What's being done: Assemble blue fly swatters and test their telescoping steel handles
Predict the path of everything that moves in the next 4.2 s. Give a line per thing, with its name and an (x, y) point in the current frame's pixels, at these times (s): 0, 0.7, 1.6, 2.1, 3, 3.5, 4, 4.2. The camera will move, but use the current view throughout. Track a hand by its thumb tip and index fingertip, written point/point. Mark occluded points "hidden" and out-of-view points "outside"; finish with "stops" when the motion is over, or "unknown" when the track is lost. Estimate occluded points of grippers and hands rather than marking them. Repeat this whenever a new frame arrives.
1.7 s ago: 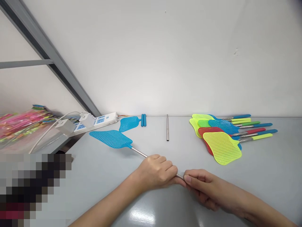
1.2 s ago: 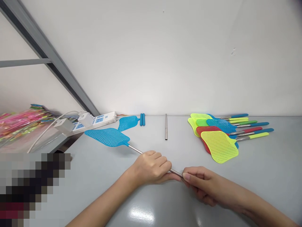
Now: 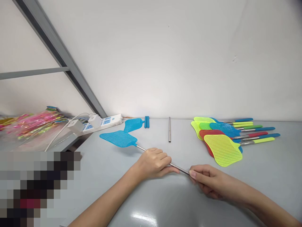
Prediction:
blue fly swatter with telescoping steel handle: (143, 149) (145, 159) (145, 143) (143, 140) (141, 140) (139, 142) (138, 142) (137, 143)
left hand: (179, 171)/(163, 166) (186, 180)/(181, 181) (183, 170)/(173, 165) (179, 164)/(168, 161) (175, 161)/(164, 160) (173, 160)/(162, 159) (171, 159)/(160, 159) (169, 160)/(159, 159)
right hand: (189, 171)/(198, 185) (186, 176)/(191, 187) (183, 166)/(189, 181) (184, 166)/(192, 180) (187, 168)/(195, 182) (190, 168)/(199, 183) (191, 169)/(200, 184) (192, 170)/(200, 184)

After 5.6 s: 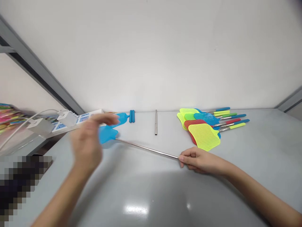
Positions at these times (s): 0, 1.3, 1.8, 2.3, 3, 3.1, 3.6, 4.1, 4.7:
blue fly swatter with telescoping steel handle: (127, 143) (127, 145) (127, 145) (130, 148) (125, 152) (124, 152) (119, 147) (121, 143) (118, 145)
right hand: (179, 157)/(184, 169) (180, 159)/(184, 170) (179, 159)/(184, 170) (180, 159)/(184, 170) (179, 161)/(183, 172) (178, 161)/(182, 173) (174, 157)/(188, 168) (176, 158)/(191, 169) (176, 158)/(192, 170)

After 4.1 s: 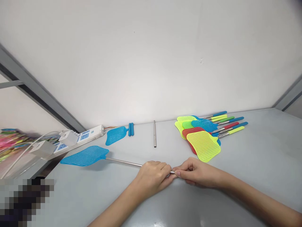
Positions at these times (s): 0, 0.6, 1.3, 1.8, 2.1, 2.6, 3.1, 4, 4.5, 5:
blue fly swatter with telescoping steel handle: (120, 161) (118, 163) (120, 163) (122, 166) (121, 170) (122, 171) (123, 170) (119, 170) (122, 172) (122, 172)
left hand: (173, 175)/(166, 177) (175, 177)/(165, 178) (176, 179)/(165, 180) (175, 179)/(164, 181) (175, 180)/(165, 184) (175, 181)/(166, 184) (176, 181)/(166, 185) (173, 176)/(168, 185) (173, 177)/(169, 186) (176, 180)/(168, 186)
right hand: (176, 173)/(193, 184) (177, 173)/(194, 185) (177, 176)/(192, 187) (179, 178)/(190, 192) (179, 180)/(191, 191) (180, 179)/(186, 192) stops

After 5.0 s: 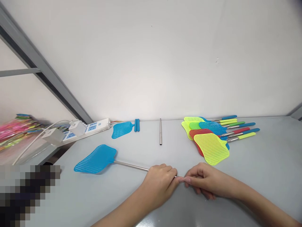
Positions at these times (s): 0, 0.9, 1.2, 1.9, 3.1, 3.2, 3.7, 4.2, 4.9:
blue fly swatter with telescoping steel handle: (128, 165) (123, 149) (123, 147) (124, 146) (123, 148) (122, 148) (125, 150) (122, 150) (123, 154)
left hand: (182, 178)/(172, 183) (182, 186)/(166, 178) (181, 188)/(164, 176) (176, 183)/(161, 173) (171, 171)/(160, 168) (172, 172)/(160, 169) (172, 172)/(161, 170) (169, 168)/(159, 168) (173, 170)/(162, 172)
right hand: (185, 179)/(190, 192) (182, 180)/(191, 193) (182, 181)/(193, 195) (184, 181)/(197, 194) (188, 177)/(196, 189) (189, 177)/(196, 189) (190, 176)/(193, 189) (191, 169)/(194, 180) (191, 176)/(192, 182)

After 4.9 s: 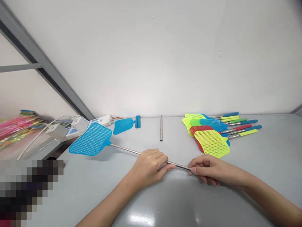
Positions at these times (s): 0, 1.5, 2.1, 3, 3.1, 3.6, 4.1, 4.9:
right hand: (190, 171)/(192, 177) (192, 158)/(193, 167) (194, 156)/(192, 165) (194, 157)/(190, 166) (194, 157)/(190, 167) stops

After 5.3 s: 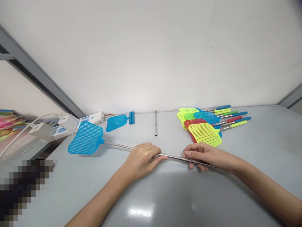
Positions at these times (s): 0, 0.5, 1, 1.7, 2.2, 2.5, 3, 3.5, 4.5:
blue fly swatter with telescoping steel handle: (118, 146) (118, 145) (119, 146) (119, 146) (118, 145) (120, 145) (119, 141) (113, 149) (111, 138)
left hand: (165, 157)/(158, 159) (166, 158)/(158, 159) (167, 158)/(158, 160) (168, 159)/(161, 159) (168, 159)/(162, 159) (168, 159)/(162, 159) (178, 166)/(174, 167) (180, 169)/(169, 170) (174, 162)/(162, 161)
right hand: (186, 153)/(184, 162) (185, 161)/(184, 165) (184, 160)/(183, 171) (185, 159)/(189, 173) (186, 160)/(193, 172) (184, 159)/(191, 171) (178, 160)/(184, 174) (177, 163)/(189, 178) (179, 160)/(197, 171)

